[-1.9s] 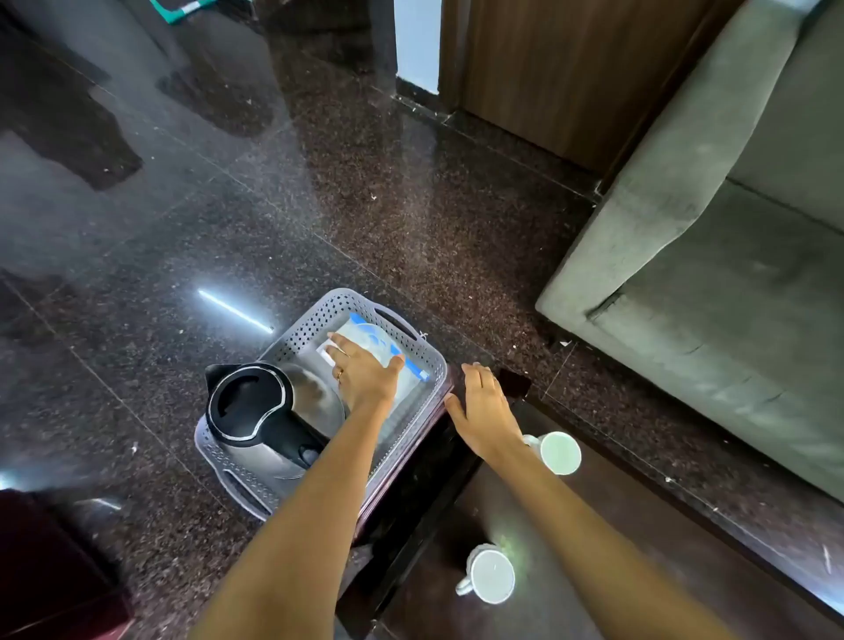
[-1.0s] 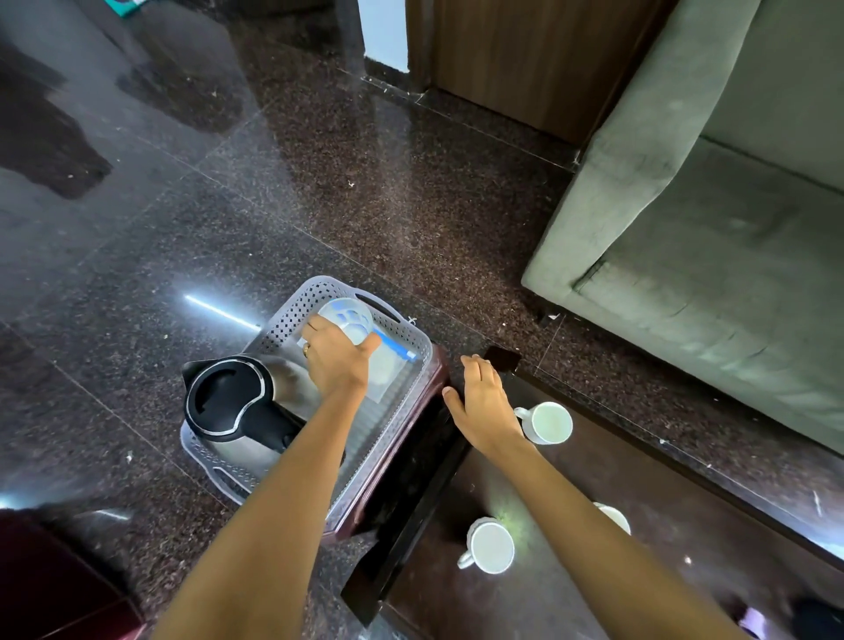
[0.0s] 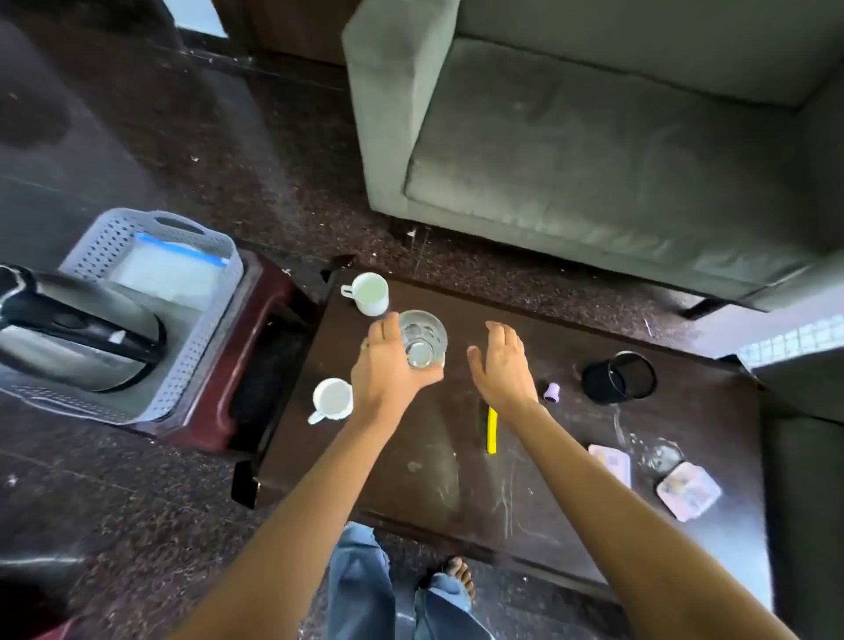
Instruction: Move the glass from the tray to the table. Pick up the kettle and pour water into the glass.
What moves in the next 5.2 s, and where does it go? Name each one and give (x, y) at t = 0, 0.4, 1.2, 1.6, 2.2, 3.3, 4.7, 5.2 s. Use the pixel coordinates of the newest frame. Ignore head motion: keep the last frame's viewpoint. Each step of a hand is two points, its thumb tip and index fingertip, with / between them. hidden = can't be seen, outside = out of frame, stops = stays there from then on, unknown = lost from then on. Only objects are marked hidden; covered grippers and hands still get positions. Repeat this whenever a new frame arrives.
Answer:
clear drinking glass: (419, 339) (466, 412) (460, 428) stops
steel kettle with black lid and handle: (76, 330) (76, 330) (76, 330) (76, 330) (76, 330) (116, 285) (561, 456) (550, 495)
left hand: (440, 368)/(395, 318) (482, 444)/(447, 392) (486, 455)/(440, 399) (351, 377)/(332, 364) (56, 393)/(60, 388) (40, 364)/(35, 360) (556, 520)/(515, 419) (549, 535)/(518, 476)
right hand: (476, 348)/(492, 326) (514, 393)/(525, 375) (514, 409)/(525, 390) (402, 366)/(411, 343) (96, 329)/(128, 310) (83, 263)/(119, 306) (642, 457)/(645, 516) (603, 455)/(604, 511)

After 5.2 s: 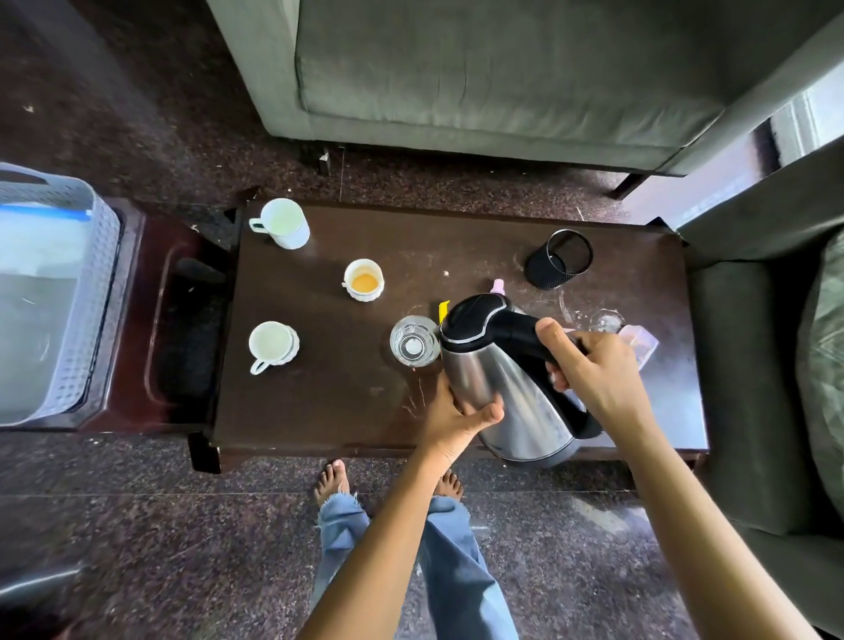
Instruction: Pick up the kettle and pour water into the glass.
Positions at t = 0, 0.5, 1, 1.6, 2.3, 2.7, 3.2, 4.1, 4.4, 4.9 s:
steel kettle with black lid and handle: (509, 380) (506, 392) (501, 394) (504, 401) (508, 402) (511, 404) (511, 408) (509, 407) (498, 405) (459, 364)
left hand: (511, 410)/(476, 370) (485, 403)/(470, 385) (474, 394)/(463, 388) (466, 397)/(461, 396) (469, 395)/(462, 394) (471, 397)/(468, 393) (471, 405)/(472, 401) (478, 411)/(464, 395) (486, 435)/(456, 392) (351, 377)/(365, 356)
right hand: (549, 319)/(558, 374) (501, 306)/(518, 359) (478, 298)/(499, 353) (470, 292)/(494, 351) (472, 288)/(500, 348) (477, 289)/(504, 350) (477, 296)/(504, 355) (499, 312)/(513, 372) (530, 357)/(534, 410) (505, 376)/(504, 419)

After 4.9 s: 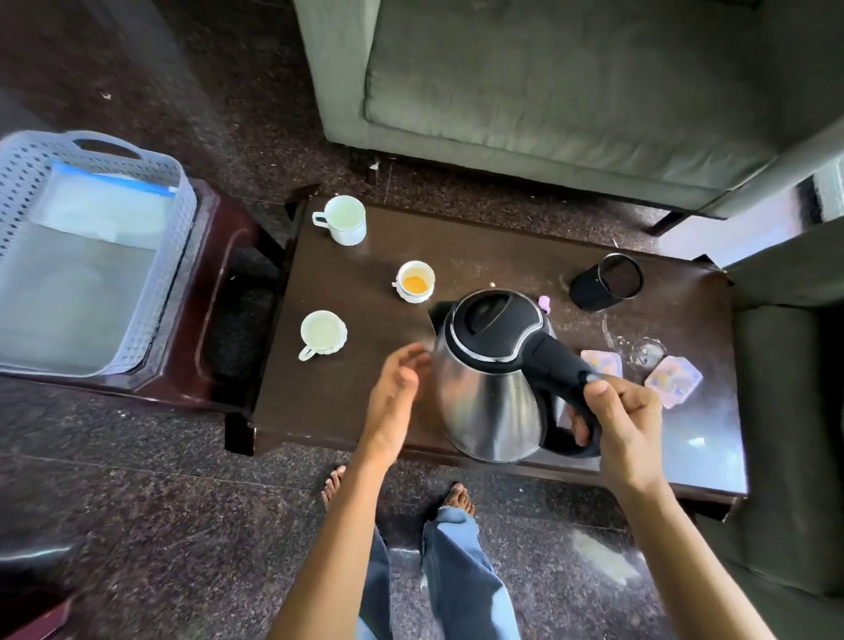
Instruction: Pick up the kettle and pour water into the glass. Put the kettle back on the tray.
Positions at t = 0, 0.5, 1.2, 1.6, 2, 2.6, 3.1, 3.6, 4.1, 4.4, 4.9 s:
clear drinking glass: (460, 346) (460, 346) (460, 346) (460, 346) (460, 346) (460, 346) (460, 346) (461, 347) (494, 280) (503, 252) (501, 258)
steel kettle with black lid and handle: (501, 375) (312, 238) (85, 238) (98, 271) (84, 278) (51, 310) stops
left hand: (424, 364)/(423, 351) (164, 327)/(165, 317) outside outside (25, 331)/(23, 321) (296, 298)/(298, 294) (429, 335)/(431, 332) (443, 327)/(444, 324) (453, 277)/(457, 272) (467, 262)/(469, 259) (464, 268)/(466, 265)
right hand: (584, 377)/(573, 422) (287, 221)/(302, 300) outside outside/(45, 287) outside/(43, 277) (311, 282)/(337, 253) (445, 372)/(487, 312) (448, 362)/(470, 323) (486, 303)/(507, 263) (495, 273)/(516, 238) (488, 280)/(516, 241)

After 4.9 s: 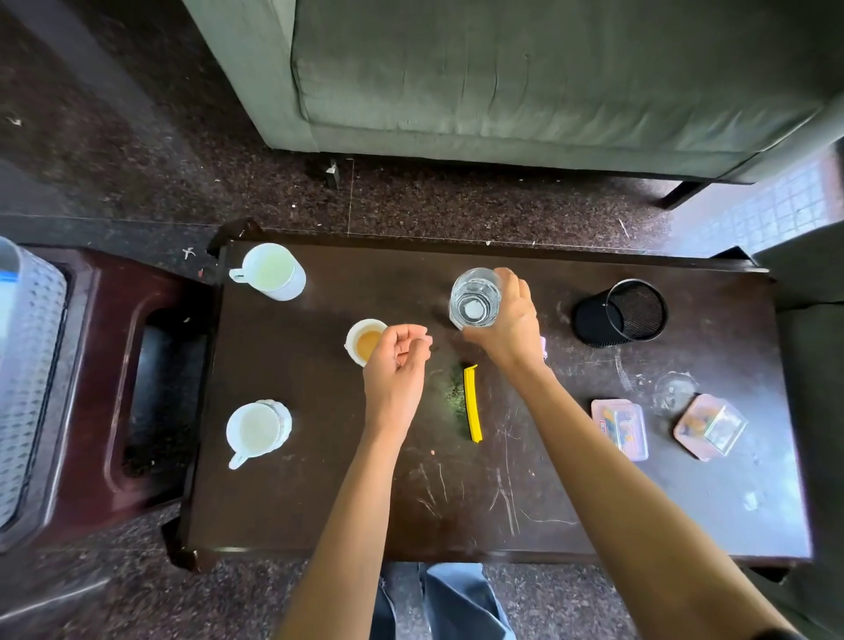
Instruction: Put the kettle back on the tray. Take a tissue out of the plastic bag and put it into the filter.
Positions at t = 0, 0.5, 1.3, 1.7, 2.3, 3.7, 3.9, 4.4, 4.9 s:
clear plastic bag with blue zipper: (8, 297) (8, 297) (8, 297) outside outside (395, 468) (401, 495) (469, 474) (414, 463)
stack of white tissues: outside outside outside outside outside (415, 459) (411, 493) (471, 491) (376, 453)
left hand: (422, 338)/(425, 333) (252, 341)/(253, 328) outside outside outside (372, 427)/(367, 449) (394, 437)/(381, 469) (457, 433)/(441, 461) (521, 470)/(497, 487)
right hand: (462, 333)/(493, 277) (332, 309)/(338, 242) outside outside outside (440, 475)/(456, 449) (419, 490)/(420, 446) (526, 450)/(513, 448) (464, 510)/(460, 509)

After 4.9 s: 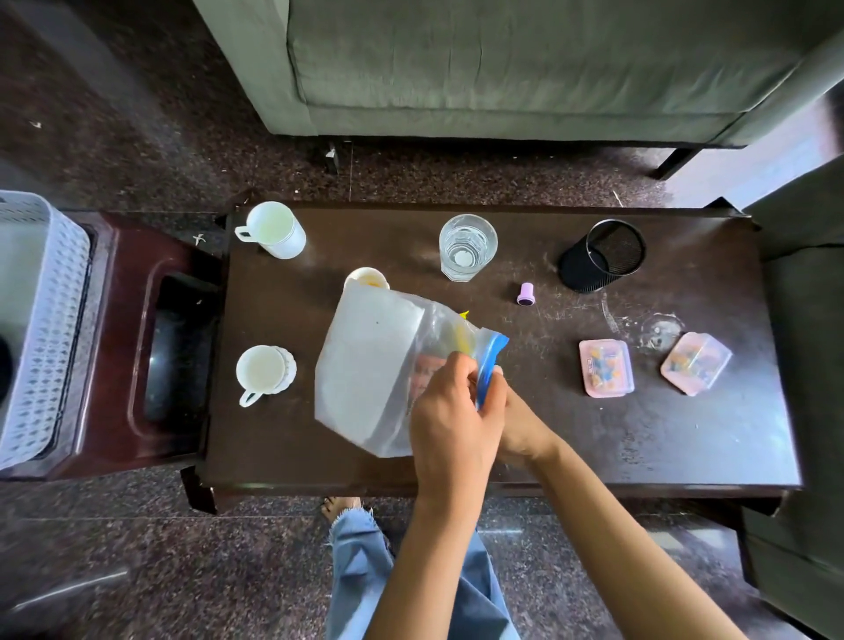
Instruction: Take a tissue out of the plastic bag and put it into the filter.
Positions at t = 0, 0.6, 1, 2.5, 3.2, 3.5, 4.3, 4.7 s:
clear plastic bag with blue zipper: (402, 369) (401, 411) (406, 406) (411, 427) stops
stack of white tissues: (368, 363) (370, 393) (370, 391) (443, 330) (391, 297) (391, 300) (382, 279) (402, 281)
left hand: (498, 370)/(477, 386) (349, 399)/(332, 382) (342, 376)/(335, 369) (375, 307)/(422, 319) (389, 306)/(404, 296) (369, 293)/(385, 291) (391, 278)/(395, 295) (385, 269)/(385, 290)
right hand: (451, 415)/(445, 409) (424, 414)/(414, 404) (411, 421)/(397, 408) (464, 339)/(451, 332) (383, 326)/(424, 282) (452, 301)/(430, 300) (390, 298)/(398, 281) (440, 299)/(430, 305)

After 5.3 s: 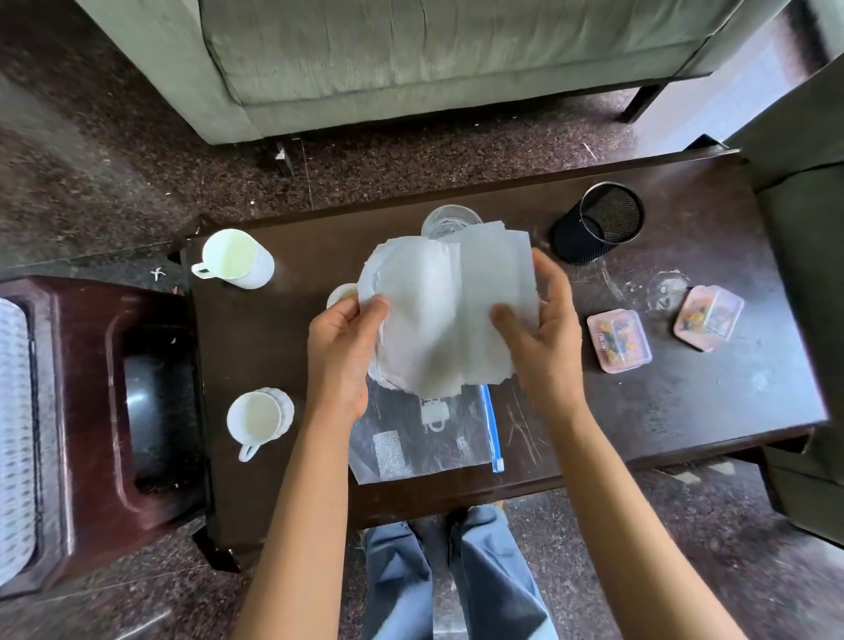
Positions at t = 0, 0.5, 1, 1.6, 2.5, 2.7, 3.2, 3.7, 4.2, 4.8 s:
stack of white tissues: (447, 309) (464, 312) (476, 319) (492, 326) (489, 313) (484, 313) (472, 312) (477, 308) (481, 303) (483, 312)
left hand: (387, 295)/(388, 316) (442, 289)/(453, 300) (416, 287)/(431, 307) (434, 308)/(443, 309) (491, 314)/(472, 297) (490, 311)/(470, 288) (428, 283)/(428, 283) (441, 293)/(439, 282) (446, 268)/(466, 282) (444, 272)/(467, 294)
right hand: (500, 310)/(522, 258) (498, 325)/(482, 293) (535, 334)/(508, 313) (536, 326)/(517, 321) (476, 298)/(496, 335) (497, 297)/(502, 332) (532, 278)/(523, 314) (514, 299)/(556, 259) (523, 303)/(502, 293) (501, 297)/(535, 326)

